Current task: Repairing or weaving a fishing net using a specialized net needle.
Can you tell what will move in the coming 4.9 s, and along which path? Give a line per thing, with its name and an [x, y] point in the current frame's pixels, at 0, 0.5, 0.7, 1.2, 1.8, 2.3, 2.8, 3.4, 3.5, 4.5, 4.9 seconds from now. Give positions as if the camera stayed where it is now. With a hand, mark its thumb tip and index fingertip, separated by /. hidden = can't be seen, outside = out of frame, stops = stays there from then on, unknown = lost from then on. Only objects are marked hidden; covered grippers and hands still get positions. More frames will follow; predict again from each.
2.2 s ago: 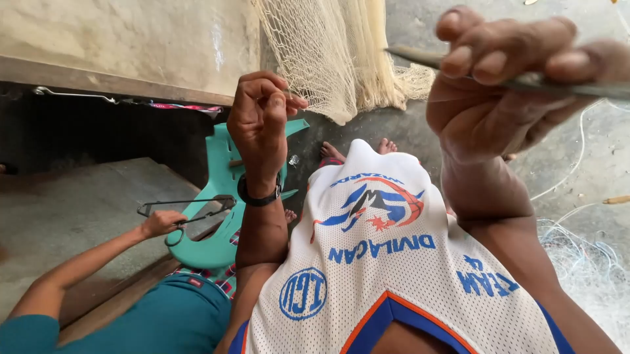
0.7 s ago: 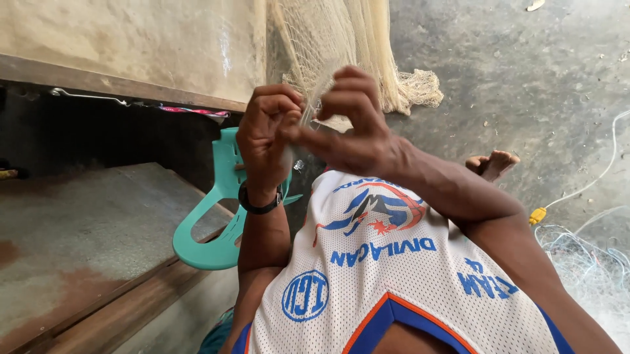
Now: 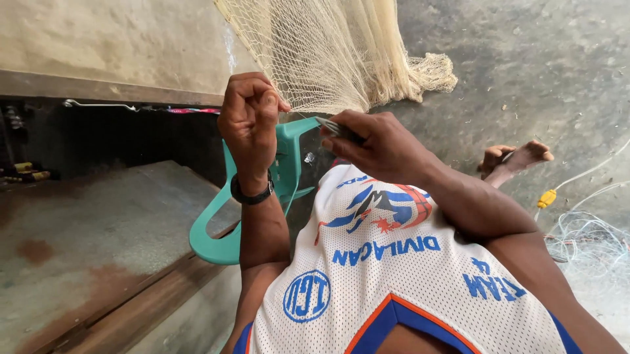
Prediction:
grey net needle: [343, 132] [363, 148] [356, 170] [321, 212] [321, 196] [291, 196] [323, 102] [295, 116] [288, 122] [568, 112] [259, 322]
cream fishing net: [330, 54] [344, 55] [351, 54] [361, 56] [362, 50] [358, 51] [338, 48] [331, 47] [334, 47] [341, 52] [334, 50]
left hand: [270, 91]/[271, 94] [271, 91]/[271, 92] [277, 81]/[274, 87] [274, 72]/[276, 80] [253, 82]/[249, 71] [291, 109]/[282, 103] [272, 111]/[276, 106] [275, 118]/[287, 107] [282, 118]/[292, 108] [283, 85]/[281, 84] [249, 98]/[246, 94]
right hand: [324, 145]/[324, 133] [342, 158]/[337, 157] [342, 178]/[336, 176] [313, 204]/[305, 195] [312, 195]/[300, 189] [306, 197]/[274, 180] [334, 108]/[320, 93] [312, 119]/[297, 108] [312, 128]/[292, 113] [570, 120]/[584, 113] [289, 314]/[253, 305]

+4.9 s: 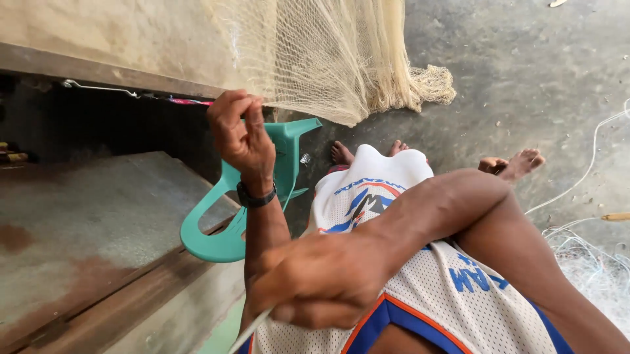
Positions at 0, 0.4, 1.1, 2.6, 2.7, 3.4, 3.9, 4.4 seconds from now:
grey net needle: [264, 317] [270, 283] [280, 119] [308, 160] [299, 169] [270, 183] [260, 187] [247, 183]
cream fishing net: [335, 59] [324, 71] [332, 70] [337, 69] [334, 70] [331, 65] [332, 65] [348, 50]
left hand: [254, 104]/[251, 101] [228, 121]/[225, 114] [240, 121]/[235, 114] [276, 106]/[272, 102] [272, 110]/[270, 106] [276, 118]/[268, 115] [274, 120]/[268, 116] [245, 120]/[247, 117]
right hand: [293, 309]/[258, 300] [293, 267]/[263, 274] [292, 129]/[283, 115] [308, 173]/[294, 157] [300, 183]/[284, 164] [271, 197]/[246, 164] [265, 203]/[238, 166] [256, 190]/[233, 155]

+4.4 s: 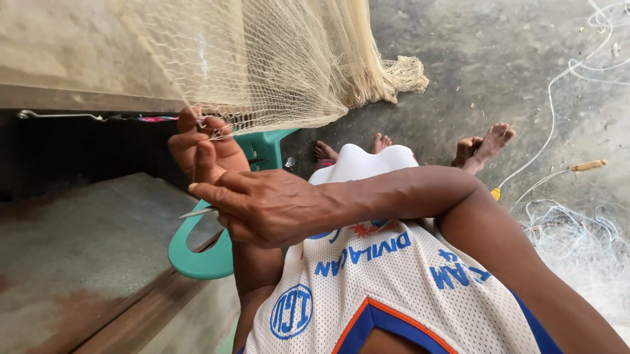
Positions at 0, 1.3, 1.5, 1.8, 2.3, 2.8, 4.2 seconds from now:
grey net needle: [209, 210] [200, 218] [197, 224] [206, 222] [259, 124] [235, 127] [256, 158]
cream fishing net: [295, 61] [277, 79] [277, 78] [274, 76] [271, 62] [264, 58] [254, 84]
left hand: [202, 145]/[204, 142] [187, 138]/[188, 136] [194, 141]/[196, 135] [200, 145]/[202, 139] [225, 137]/[229, 137] [232, 134]/[231, 133] [232, 135]/[232, 132]
right hand: [219, 216]/[189, 185] [218, 213]/[183, 195] [212, 219]/[176, 201] [226, 206]/[194, 197] [266, 124]/[261, 117] [254, 125]/[237, 120] [262, 167]/[250, 159]

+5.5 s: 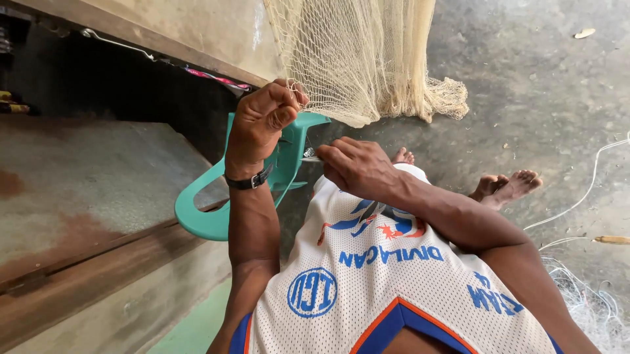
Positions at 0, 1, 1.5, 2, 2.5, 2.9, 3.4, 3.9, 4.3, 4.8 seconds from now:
grey net needle: [318, 159] [281, 170] [287, 148] [292, 173] [305, 169] [390, 140] [395, 121] [383, 63] [367, 72] [323, 99]
cream fishing net: [359, 59] [402, 46] [416, 29] [405, 60] [395, 49] [395, 45] [383, 46] [379, 49] [381, 42] [384, 34]
left hand: [296, 110]/[297, 111] [310, 89]/[297, 88] [318, 62]/[303, 62] [334, 94]/[322, 91] [328, 96]/[319, 80] [311, 74]/[314, 67] [315, 74]/[321, 69] [314, 70]/[321, 67] [312, 76]/[326, 73] [337, 90]/[340, 85]
right hand: [325, 162]/[318, 155] [303, 175]/[287, 147] [311, 155]/[298, 129] [304, 181]/[295, 152] [317, 174]/[299, 142] [381, 142]/[375, 112] [394, 124]/[385, 106] [399, 61]/[393, 56] [382, 65]/[375, 61] [358, 109]/[342, 85]

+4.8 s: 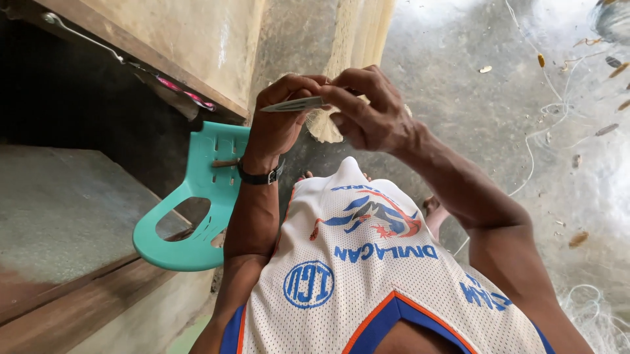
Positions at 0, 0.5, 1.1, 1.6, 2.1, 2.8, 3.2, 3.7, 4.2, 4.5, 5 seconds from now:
grey net needle: [307, 103] [316, 116] [413, 145] [351, 90] [351, 96] stops
cream fishing net: [358, 47] [362, 61] [361, 60] [363, 51] [362, 59] stops
left hand: [316, 97]/[318, 92] [305, 88]/[317, 89] [297, 86]/[307, 87] [290, 90]/[299, 89] [294, 86]/[301, 84] [295, 86]/[301, 85] [292, 87]/[298, 85] [290, 87]/[298, 84] [289, 87]/[297, 85] [292, 88]/[298, 85] [297, 87]/[304, 85]
right hand: [340, 112]/[326, 90] [303, 143]/[303, 143] [401, 150]/[404, 139] [358, 98]/[358, 84] [361, 101]/[360, 91] [362, 100]/[359, 91] [363, 103]/[358, 95] [362, 102]/[353, 96] [365, 100]/[358, 95] stops

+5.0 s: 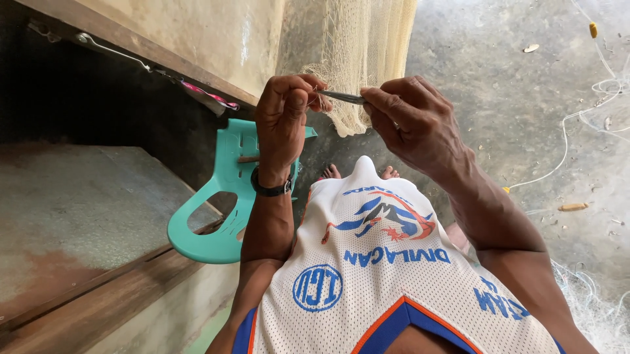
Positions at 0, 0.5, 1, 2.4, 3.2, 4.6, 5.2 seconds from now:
grey net needle: [354, 99] [367, 99] [371, 97] [357, 100] [345, 97] [466, 39] hidden
cream fishing net: [364, 57] [369, 58] [372, 56] [364, 52] [368, 49] [377, 61] [360, 61]
left hand: [299, 92]/[307, 89] [307, 87]/[314, 83] [316, 87]/[318, 81] [315, 90]/[323, 86] [328, 97]/[336, 91] [349, 107]/[330, 91] [323, 100]/[311, 96]
right hand: [372, 102]/[363, 97] [385, 102]/[375, 95] [388, 101]/[379, 93] [368, 100]/[364, 93] [361, 102]/[360, 90] [474, 22]/[463, 24] outside

